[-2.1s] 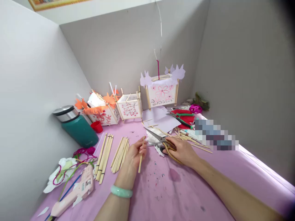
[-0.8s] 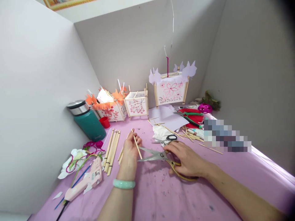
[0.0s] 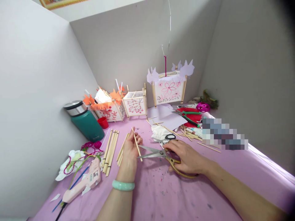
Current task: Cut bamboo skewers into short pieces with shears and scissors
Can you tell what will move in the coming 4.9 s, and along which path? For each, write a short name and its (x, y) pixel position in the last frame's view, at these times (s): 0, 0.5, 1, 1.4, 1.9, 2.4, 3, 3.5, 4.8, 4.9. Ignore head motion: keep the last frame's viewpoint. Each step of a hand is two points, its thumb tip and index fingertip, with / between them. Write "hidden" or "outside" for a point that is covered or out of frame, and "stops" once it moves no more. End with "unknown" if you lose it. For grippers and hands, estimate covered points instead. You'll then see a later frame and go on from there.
large gold-handled shears: (165, 154) (165, 153) (166, 153) (167, 147) (170, 138) (170, 140) (167, 141) (172, 136) (172, 139) (172, 139)
short bamboo skewer: (137, 144) (137, 144) (138, 145) (142, 146) (147, 148) (149, 151) (141, 145) (151, 145) (151, 148) (151, 149)
left hand: (134, 130)/(134, 128) (134, 130)/(134, 127) (135, 130)/(135, 127) (138, 131)/(139, 128) (147, 132)/(146, 128) (155, 135)/(152, 132) (141, 136)/(140, 131) (154, 134)/(153, 133) (158, 135)/(157, 133) (159, 135)/(157, 134)
right hand: (172, 165)/(164, 150) (172, 165)/(164, 150) (173, 164)/(165, 150) (172, 158)/(166, 145) (171, 147)/(171, 135) (172, 147)/(172, 139) (172, 150)/(170, 140) (171, 147)/(171, 137) (170, 152)/(172, 142) (170, 152)/(172, 140)

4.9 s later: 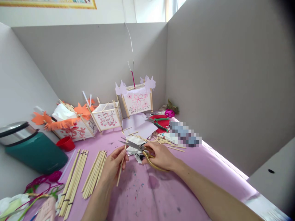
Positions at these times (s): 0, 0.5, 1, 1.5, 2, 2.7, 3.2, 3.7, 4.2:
large gold-handled shears: (143, 149) (144, 148) (145, 147) (143, 150) (145, 149) (147, 145) stops
short bamboo skewer: (121, 166) (123, 164) (125, 162) (123, 165) (124, 164) (124, 160) (124, 160) (124, 163) (124, 163)
right hand: (142, 164)/(144, 150) (142, 161)/(145, 150) (143, 159)/(144, 145) (142, 163)/(143, 144) (144, 156)/(146, 142) (144, 151)/(147, 145) (144, 152)/(147, 147) (145, 155)/(147, 148) (145, 154)/(146, 143)

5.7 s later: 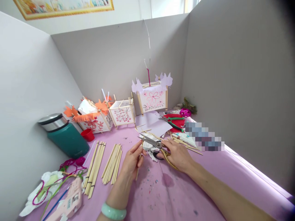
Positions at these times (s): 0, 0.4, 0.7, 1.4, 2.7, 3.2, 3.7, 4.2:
left hand: (144, 145)/(144, 140) (145, 146)/(145, 142) (146, 146)/(146, 142) (145, 146)/(146, 142) (144, 147)/(144, 141) (145, 148)/(146, 144) (145, 147)/(145, 145) (145, 149)/(145, 146)
right hand: (159, 154)/(160, 146) (158, 154)/(160, 142) (159, 153)/(160, 140) (156, 156)/(158, 144) (155, 161)/(155, 146) (155, 160)/(155, 146) (155, 162)/(155, 150) (155, 160)/(159, 155)

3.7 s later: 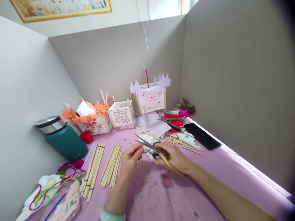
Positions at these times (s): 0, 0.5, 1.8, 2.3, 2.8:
large gold-handled shears: (157, 150) (158, 152) (158, 150) (159, 151) (166, 142)
left hand: (144, 148)/(143, 146) (144, 150)/(143, 148) (144, 147)/(145, 147) (144, 147)/(144, 143) (138, 143)/(138, 138)
right hand: (154, 163)/(154, 151) (154, 161)/(158, 156) (155, 160)/(155, 149) (155, 158)/(161, 158) (160, 146)/(161, 141)

